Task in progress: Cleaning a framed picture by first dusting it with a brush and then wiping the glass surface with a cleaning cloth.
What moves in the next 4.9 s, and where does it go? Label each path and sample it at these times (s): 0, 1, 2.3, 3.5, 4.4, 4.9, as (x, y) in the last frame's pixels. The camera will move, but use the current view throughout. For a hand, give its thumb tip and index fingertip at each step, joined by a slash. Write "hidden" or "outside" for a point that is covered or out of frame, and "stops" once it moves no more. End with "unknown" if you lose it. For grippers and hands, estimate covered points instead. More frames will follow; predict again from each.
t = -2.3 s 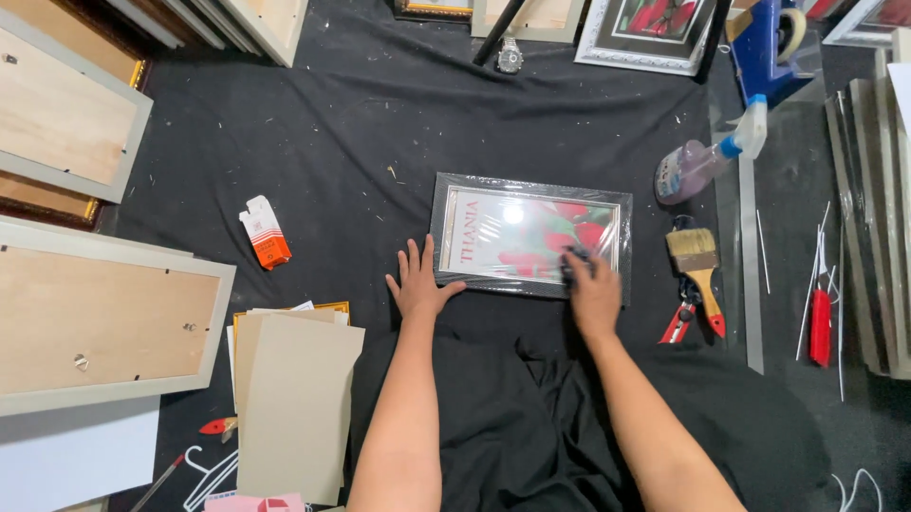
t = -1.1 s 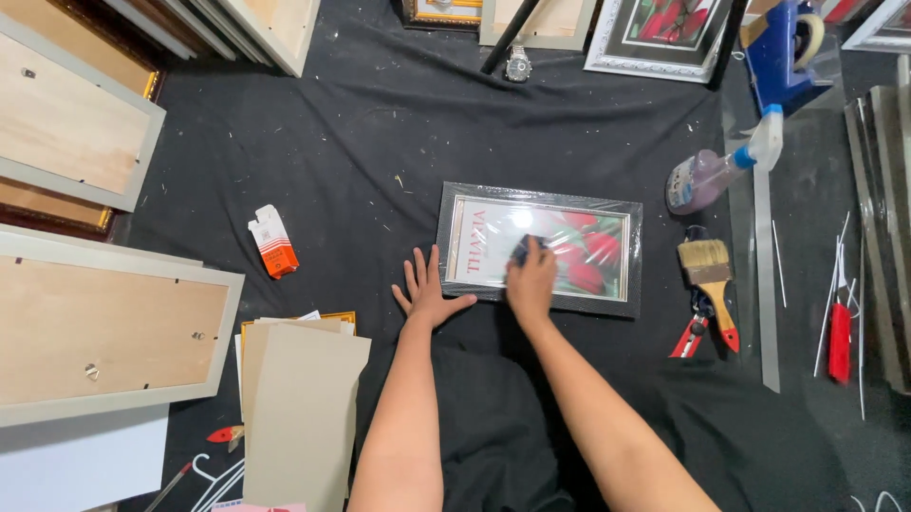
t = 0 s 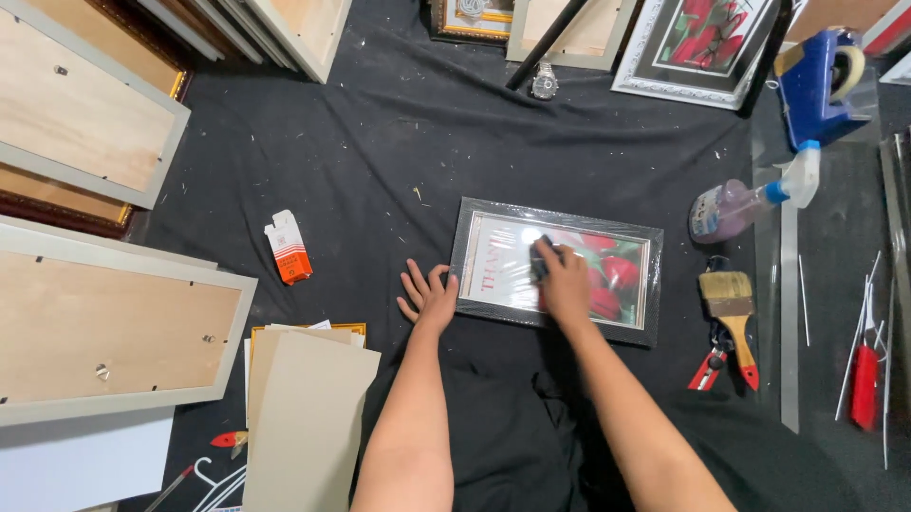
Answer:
small dark blue cleaning cloth: (541, 257) (610, 256) (478, 249) (479, 218) (554, 302) (469, 284)
right hand: (545, 277)/(537, 242) (612, 265)/(620, 237) (485, 276)/(467, 247) (482, 233)/(475, 213) (565, 313)/(546, 299) (481, 296)/(464, 285)

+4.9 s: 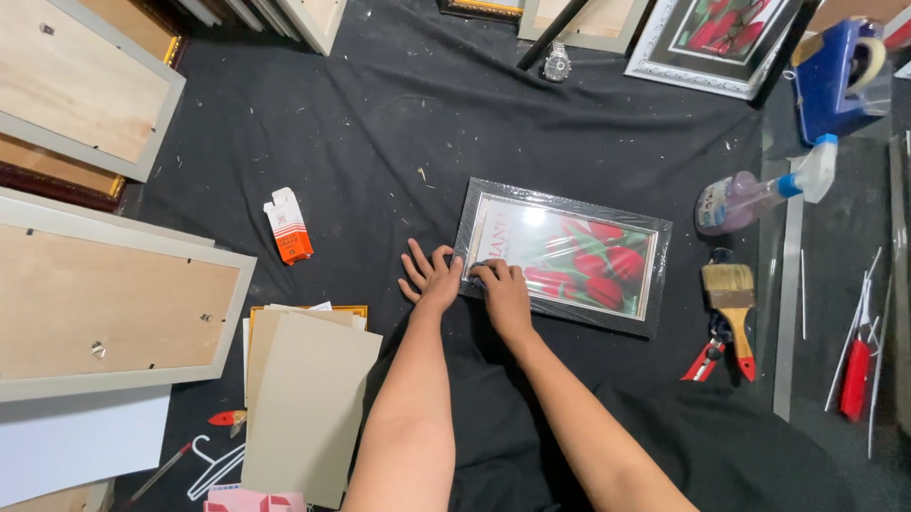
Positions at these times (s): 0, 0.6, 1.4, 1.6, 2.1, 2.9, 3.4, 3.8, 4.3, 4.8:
small dark blue cleaning cloth: (478, 274) (605, 297) (632, 282) (546, 259) (612, 262) (614, 251) (474, 224) (630, 246) (509, 225) (633, 243)
right hand: (490, 287)/(473, 276) (606, 305)/(608, 291) (622, 289)/(637, 270) (539, 274)/(553, 248) (611, 277)/(614, 256) (615, 265)/(618, 241) (473, 238)/(476, 209) (631, 263)/(636, 238) (512, 242)/(505, 215) (627, 249)/(643, 232)

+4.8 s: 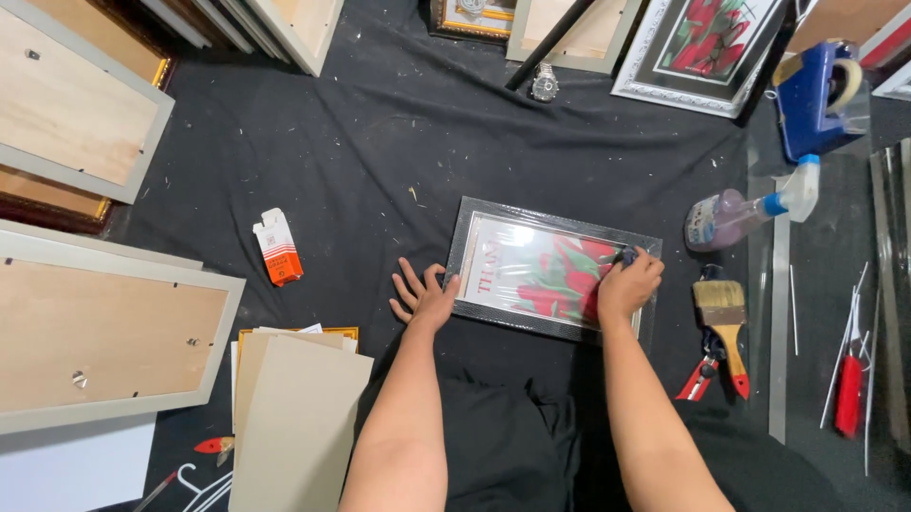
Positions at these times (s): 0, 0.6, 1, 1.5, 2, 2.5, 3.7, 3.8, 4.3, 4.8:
small dark blue cleaning cloth: (625, 259) (474, 234) (479, 264) (467, 305) (472, 282) (478, 232) (510, 314) (486, 311) (561, 326) (627, 329)
right hand: (619, 265)/(634, 248) (478, 249)/(473, 217) (483, 278)/(478, 253) (487, 313)/(466, 292) (488, 300)/(470, 268) (482, 248)/(478, 221) (516, 327)/(503, 306) (494, 318)/(478, 304) (567, 337)/(557, 319) (630, 334)/(634, 320)

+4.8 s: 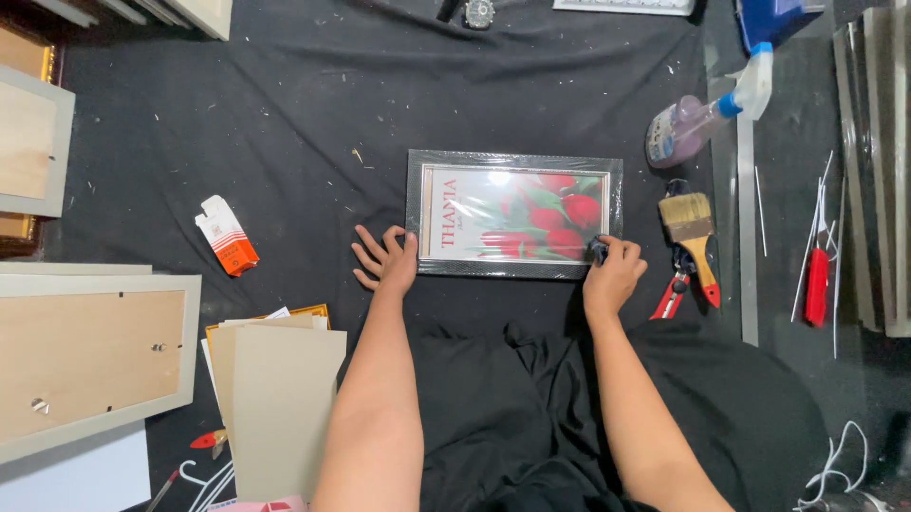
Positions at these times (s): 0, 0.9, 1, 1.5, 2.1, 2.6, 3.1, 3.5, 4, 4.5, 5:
small dark blue cleaning cloth: (596, 252) (596, 182) (587, 179) (449, 175) (521, 184) (539, 185) (423, 188) (562, 204) (452, 211) (534, 225) (452, 230)
right hand: (600, 257)/(602, 242) (600, 184)/(610, 170) (591, 184)/(600, 168) (453, 187)/(450, 165) (532, 189)/(517, 173) (536, 197)/(547, 172) (427, 209)/(420, 175) (568, 219)/(561, 197) (457, 236)/(456, 198) (544, 243)/(535, 213) (460, 248)/(453, 217)

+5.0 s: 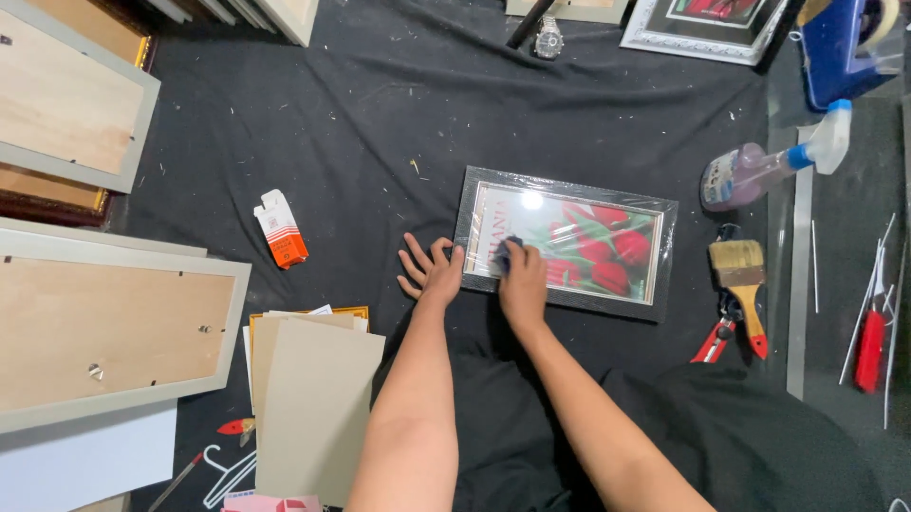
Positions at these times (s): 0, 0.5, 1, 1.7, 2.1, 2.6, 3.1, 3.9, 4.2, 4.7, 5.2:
small dark blue cleaning cloth: (504, 255) (589, 279) (496, 264) (470, 272) (582, 289) (515, 279) (479, 198) (479, 188) (544, 204) (505, 199) (563, 214)
right hand: (508, 273)/(507, 243) (605, 294)/(585, 277) (505, 285)/(489, 261) (481, 283)/(462, 270) (597, 306)/(578, 289) (526, 298)/(511, 276) (486, 211)/(477, 192) (497, 227)/(487, 206) (537, 223)/(529, 202) (517, 219)/(504, 193) (571, 231)/(565, 207)

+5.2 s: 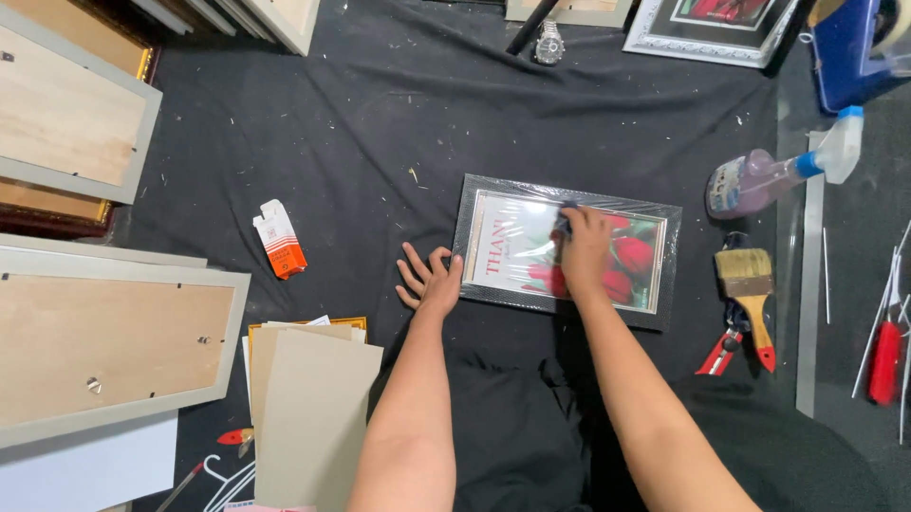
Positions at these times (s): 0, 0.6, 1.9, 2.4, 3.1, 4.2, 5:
small dark blue cleaning cloth: (565, 220) (650, 231) (551, 297) (597, 301) (489, 286) (483, 232) (527, 212)
right hand: (573, 238)/(567, 214) (647, 242)/(659, 231) (555, 311)/(552, 291) (597, 312)/(598, 297) (499, 306)/(485, 284) (491, 247)/(481, 225) (533, 232)/(522, 204)

